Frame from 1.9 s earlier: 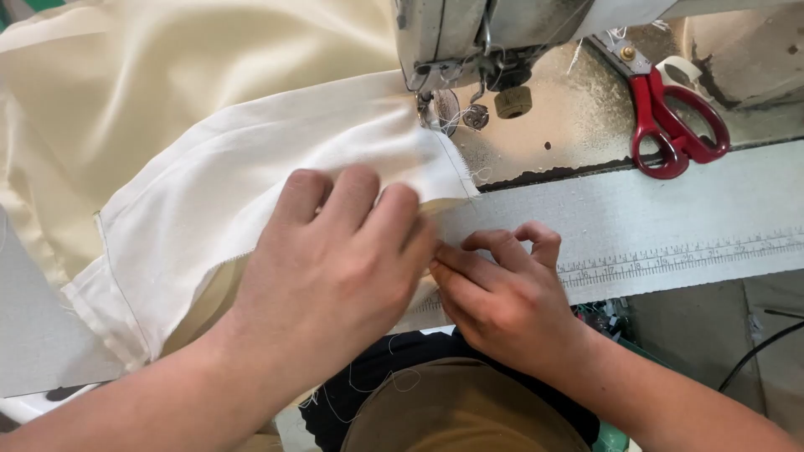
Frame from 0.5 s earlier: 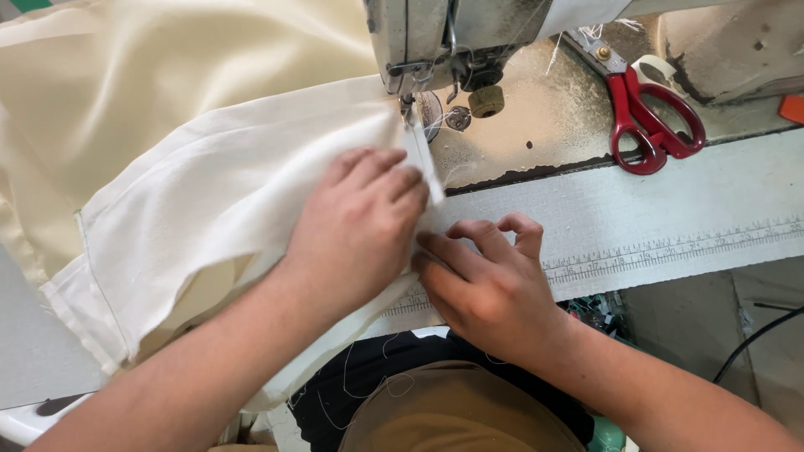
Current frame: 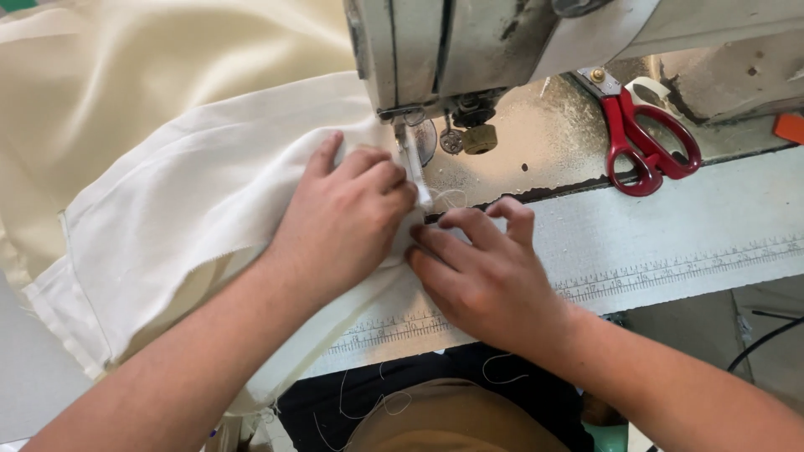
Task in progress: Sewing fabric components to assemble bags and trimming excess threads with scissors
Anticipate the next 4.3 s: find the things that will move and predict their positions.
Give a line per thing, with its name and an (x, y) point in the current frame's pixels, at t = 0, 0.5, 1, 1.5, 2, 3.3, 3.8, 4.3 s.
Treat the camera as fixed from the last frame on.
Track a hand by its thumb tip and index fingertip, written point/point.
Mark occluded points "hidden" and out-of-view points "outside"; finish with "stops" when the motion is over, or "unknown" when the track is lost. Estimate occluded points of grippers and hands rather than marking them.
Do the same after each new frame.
cream and white fabric bag with green handles: (201, 157) (199, 157) (204, 147) (200, 141) (200, 146) (186, 126) (187, 122) (185, 105)
left hand: (403, 211)/(410, 198) (391, 205)/(383, 216) (398, 192)/(395, 199) (399, 154)/(399, 160) (389, 193)/(386, 198) (392, 159)/(395, 144) (394, 160)/(389, 146) (412, 182)/(343, 159)
right hand: (424, 250)/(417, 258) (416, 242)/(415, 253) (416, 224)/(415, 235) (412, 211)/(411, 221) (413, 214)/(413, 219) unknown

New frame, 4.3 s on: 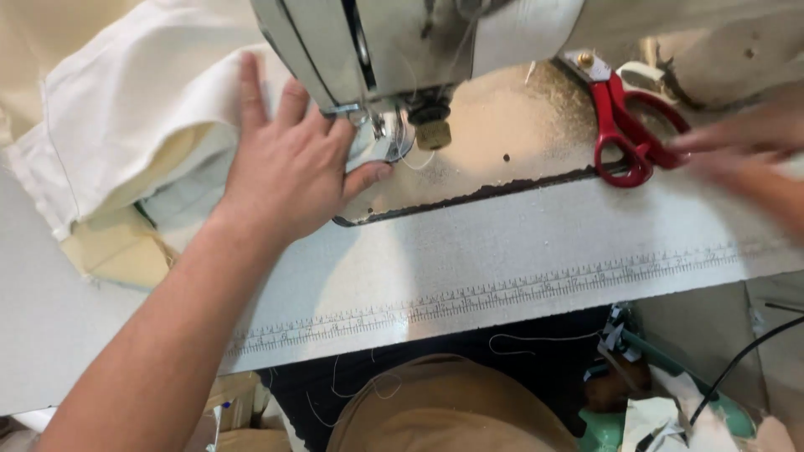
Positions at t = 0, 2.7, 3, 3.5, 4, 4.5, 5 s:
cream and white fabric bag with green handles: (163, 94) (149, 161) (124, 265) (163, 247) (161, 233) (171, 232) (157, 246)
left hand: (396, 169)/(330, 145) (132, 314)/(130, 301) (211, 430)/(215, 433) (343, 208)/(345, 199) (351, 224)/(345, 203) (384, 223)/(332, 135) (368, 197)/(333, 154)
right hand: (643, 166)/(635, 139) (554, 156)/(569, 110) (338, 294)/(307, 272) (382, 283)/(396, 298) (379, 300)/(376, 301) (392, 298)/(397, 306) (381, 297)/(389, 306)

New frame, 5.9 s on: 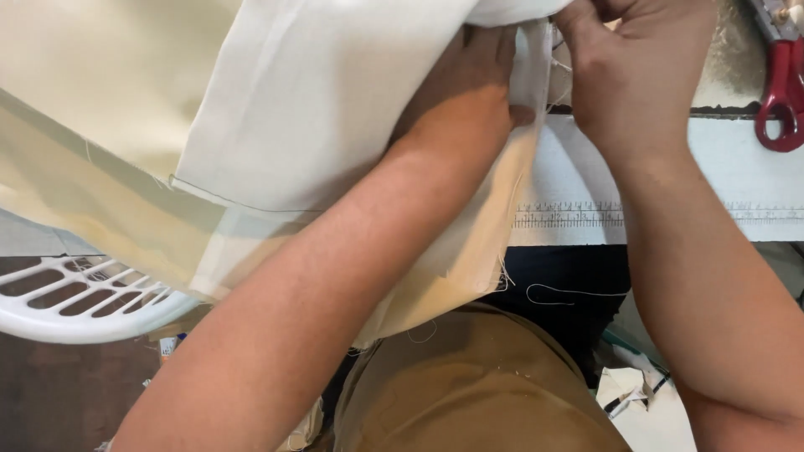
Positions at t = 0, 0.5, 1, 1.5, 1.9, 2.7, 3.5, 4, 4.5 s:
cream and white fabric bag with green handles: (251, 119) (261, 110) (286, 99) (332, 81) (306, 93) (348, 75) (298, 88) (368, 81) (331, 72)
left hand: (506, 109)/(496, 42) (512, 118)/(487, 60) (511, 125)/(490, 65) (589, 125)/(587, 124) (513, 123)/(543, 48) (461, 236)/(558, 150) (481, 172)/(483, 88) (476, 22)/outside unknown
right hand: outside/(614, 49) (519, 78)/(504, 48) (546, 78)/(532, 74) (544, 91)/(531, 83) (757, 73)/(764, 57) (546, 258)/(525, 247) (524, 246)/(517, 235) (535, 253)/(527, 252) (548, 276)/(532, 268)

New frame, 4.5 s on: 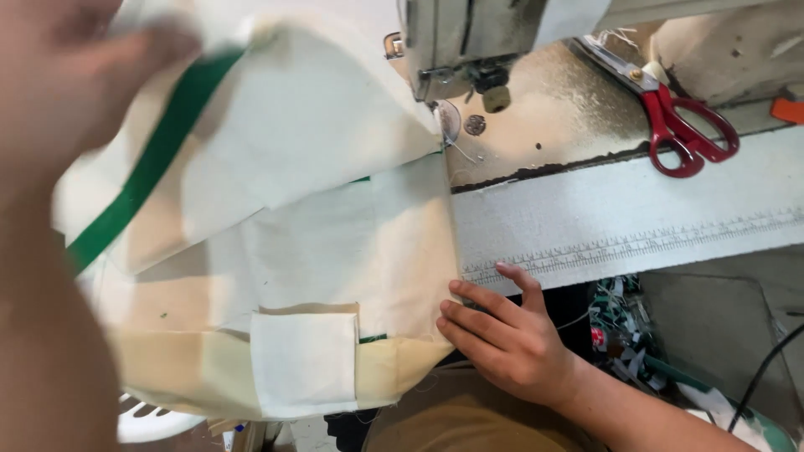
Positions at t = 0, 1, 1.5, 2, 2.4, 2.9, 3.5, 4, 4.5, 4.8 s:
cream and white fabric bag with green handles: (251, 220) (286, 263) (280, 250) (291, 222) (292, 198) (277, 199) (260, 211) (252, 238) (265, 194) (257, 214)
right hand: (451, 332)/(442, 326) (470, 324)/(485, 340) (456, 325)/(464, 342) (462, 296)/(475, 316) (455, 252)/(469, 271) (450, 257)/(461, 254) (448, 268)/(457, 268) (416, 320)/(408, 315) (427, 326)/(434, 326) (425, 336)/(421, 329)

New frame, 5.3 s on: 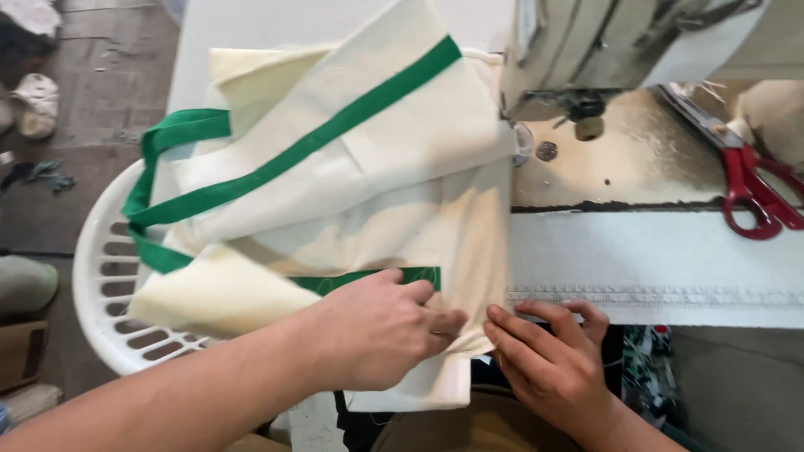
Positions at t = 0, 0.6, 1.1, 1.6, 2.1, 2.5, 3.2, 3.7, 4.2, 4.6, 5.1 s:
cream and white fabric bag with green handles: (345, 213) (350, 200) (344, 195) (344, 205) (333, 207) stops
red-handled scissors: (741, 157) (741, 157) (741, 157) (741, 157) (741, 157) (704, 241) (490, 358) (499, 361) (479, 345) (489, 355) (679, 267)
left hand: (421, 338)/(441, 339) (392, 256)/(410, 249) (400, 245)/(393, 258) (427, 255)/(427, 255) (418, 248)/(421, 262) (421, 244)/(423, 238) (429, 236)/(431, 240) (427, 243)/(427, 253) (431, 244)/(428, 252) (430, 243)/(425, 252) (367, 334)/(366, 326)
right hand: (496, 337)/(487, 327) (496, 335)/(504, 348) (494, 338)/(496, 342) (556, 303)/(551, 279) (754, 195)/(766, 158) (715, 266)/(703, 286) (520, 417)/(514, 446) (520, 414)/(503, 443) (493, 402)/(495, 430) (504, 410)/(513, 434) (653, 324)/(675, 320)

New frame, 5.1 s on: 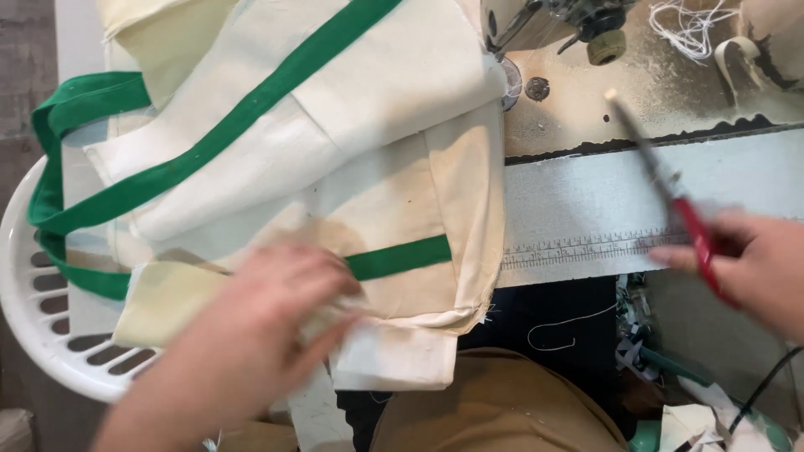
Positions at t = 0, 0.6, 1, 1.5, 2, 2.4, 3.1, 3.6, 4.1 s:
cream and white fabric bag with green handles: (295, 176) (299, 188) (298, 188) (322, 196) (360, 192) (350, 176) (325, 183) (325, 189) (333, 178)
red-handled scissors: (680, 205) (714, 126) stops
left hand: (357, 331)/(354, 319) (143, 354)/(145, 333) (225, 384)/(208, 358) (430, 357)/(460, 339) (490, 307)/(525, 296) (486, 322)/(494, 298) (446, 310)/(447, 286) (449, 311)/(459, 283) (476, 219)/(486, 202)
right hand: (652, 266)/(672, 259) (487, 309)/(471, 298) (503, 311)/(497, 304) (537, 327)/(520, 316) (592, 321)/(573, 315) (572, 314)/(551, 310) (518, 322)/(506, 297) (524, 297)/(513, 279) (523, 297)/(517, 298)

